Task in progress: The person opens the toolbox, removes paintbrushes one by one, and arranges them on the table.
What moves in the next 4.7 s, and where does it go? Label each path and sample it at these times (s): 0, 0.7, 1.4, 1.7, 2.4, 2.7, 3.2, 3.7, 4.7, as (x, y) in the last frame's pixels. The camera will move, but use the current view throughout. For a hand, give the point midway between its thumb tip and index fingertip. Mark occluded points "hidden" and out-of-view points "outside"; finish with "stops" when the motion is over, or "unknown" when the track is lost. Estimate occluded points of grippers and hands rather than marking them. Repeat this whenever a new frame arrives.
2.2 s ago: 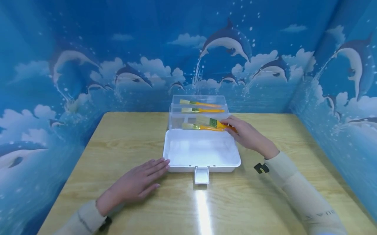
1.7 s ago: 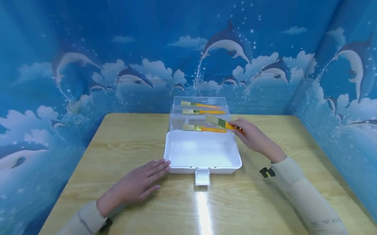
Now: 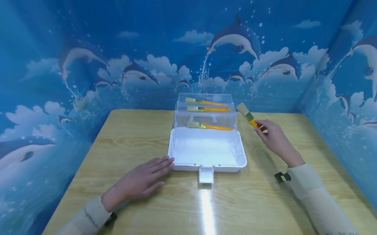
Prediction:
wide paintbrush with orange handle: (252, 121) (257, 130) (254, 134) (254, 134) (253, 136) stops
right hand: (254, 126) (258, 132) (254, 136) (255, 137) (254, 139) (253, 140) (253, 141) (253, 140) (241, 129)

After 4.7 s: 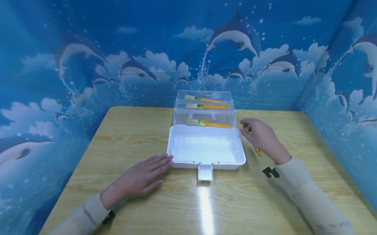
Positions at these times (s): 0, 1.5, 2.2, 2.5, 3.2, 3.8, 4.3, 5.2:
medium paintbrush with orange handle: (209, 124) (209, 124) (208, 124) (208, 125) (209, 123) (209, 122) (211, 119) (216, 118)
right hand: (240, 127) (213, 128) (210, 127) (210, 127) (211, 127) (211, 126) (212, 122) (216, 122)

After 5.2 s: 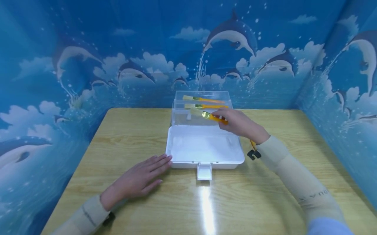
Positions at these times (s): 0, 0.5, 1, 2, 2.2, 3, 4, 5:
medium paintbrush with orange handle: (214, 118) (219, 118) (227, 116) (239, 119) (242, 119) (253, 122) (258, 127) (261, 131)
right hand: (214, 121) (219, 121) (228, 119) (240, 122) (243, 122) (254, 125) (260, 129) (262, 133)

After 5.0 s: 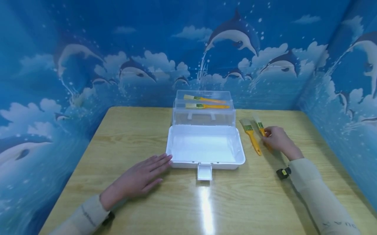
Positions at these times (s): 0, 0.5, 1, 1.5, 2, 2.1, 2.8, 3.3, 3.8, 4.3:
right hand: (263, 134) (263, 136) (263, 137) (263, 138) (264, 135) (264, 133) (252, 119) (232, 106) (219, 107) (214, 107)

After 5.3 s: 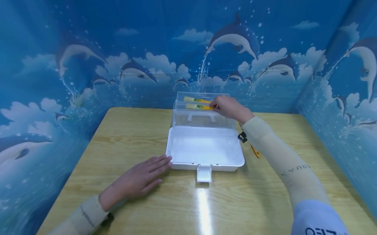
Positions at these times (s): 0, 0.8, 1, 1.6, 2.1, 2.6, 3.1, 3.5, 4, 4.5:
narrow paintbrush with orange handle: (207, 107) (208, 106) (208, 106) (208, 104) (209, 104) (212, 101) (215, 102) (218, 102) (222, 103) (226, 105)
right hand: (210, 110) (210, 109) (210, 109) (210, 108) (211, 107) (215, 103) (218, 104) (221, 105) (224, 106) (229, 108)

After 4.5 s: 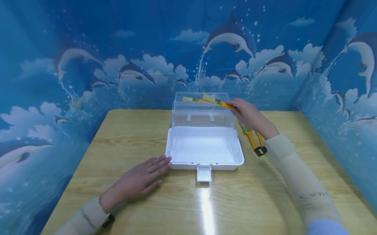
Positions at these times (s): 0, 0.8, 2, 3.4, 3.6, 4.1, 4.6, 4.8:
narrow paintbrush with orange handle: (224, 104) (232, 111) (244, 119) (261, 127) (262, 127) (264, 127) stops
right hand: (228, 107) (236, 114) (247, 123) (263, 129) (264, 129) (267, 130) (269, 130) (270, 131)

